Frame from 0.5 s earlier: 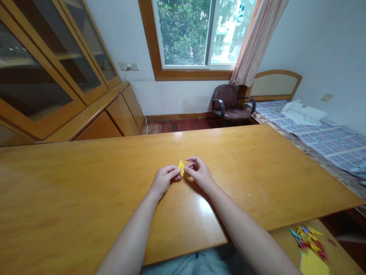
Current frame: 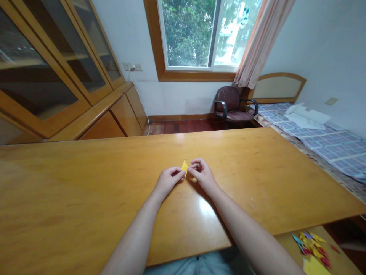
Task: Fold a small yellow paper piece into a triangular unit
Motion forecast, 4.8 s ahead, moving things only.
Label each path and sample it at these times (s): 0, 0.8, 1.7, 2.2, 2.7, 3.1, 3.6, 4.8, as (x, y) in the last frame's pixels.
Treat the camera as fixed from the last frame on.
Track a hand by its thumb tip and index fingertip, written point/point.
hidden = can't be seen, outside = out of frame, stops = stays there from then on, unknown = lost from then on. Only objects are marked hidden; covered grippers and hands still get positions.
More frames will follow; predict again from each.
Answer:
small yellow folded paper: (185, 167) (185, 157) (183, 160) (183, 158) (184, 157) (184, 157) (185, 160) (186, 157)
left hand: (185, 173)/(184, 176) (185, 159)/(186, 165) (183, 162)/(181, 167) (182, 159)/(183, 165) (182, 158)/(184, 165) (183, 158)/(184, 165) (184, 158)/(184, 163) (184, 160)/(183, 156)
right hand: (188, 169)/(192, 164) (189, 157)/(192, 151) (189, 160)/(190, 157) (187, 162)/(186, 160) (183, 165)/(185, 159) (185, 164)/(187, 160) (186, 163)/(187, 164) (187, 162)/(187, 161)

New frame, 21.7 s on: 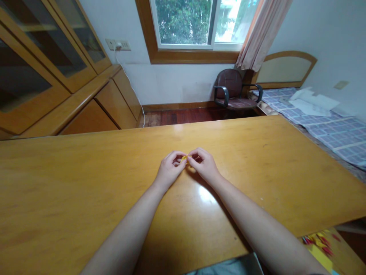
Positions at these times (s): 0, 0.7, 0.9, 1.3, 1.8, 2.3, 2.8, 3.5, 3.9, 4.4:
left hand: (187, 161)/(186, 158) (186, 161)/(186, 156) (187, 159)/(187, 156) (186, 158)/(186, 156) (187, 159)/(185, 156) (186, 158)/(186, 157) (187, 160)/(187, 156) (186, 158)/(184, 155) (182, 156)/(180, 153) (184, 158)/(181, 153)
right hand: (188, 159)/(188, 160) (188, 159)/(188, 153) (189, 158)/(189, 152) (189, 157)/(192, 151) (189, 156)/(191, 156) (189, 156)/(189, 157) (188, 156)/(189, 157) (190, 155)/(188, 158) stops

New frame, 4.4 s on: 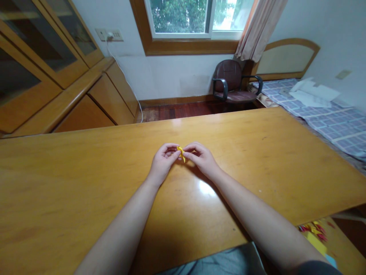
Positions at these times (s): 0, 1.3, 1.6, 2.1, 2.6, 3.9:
right hand: (184, 154)/(183, 153) (182, 158)/(184, 150) (184, 154)/(187, 144) (183, 155)/(183, 151) (183, 155)/(183, 153) (184, 153)/(184, 155)

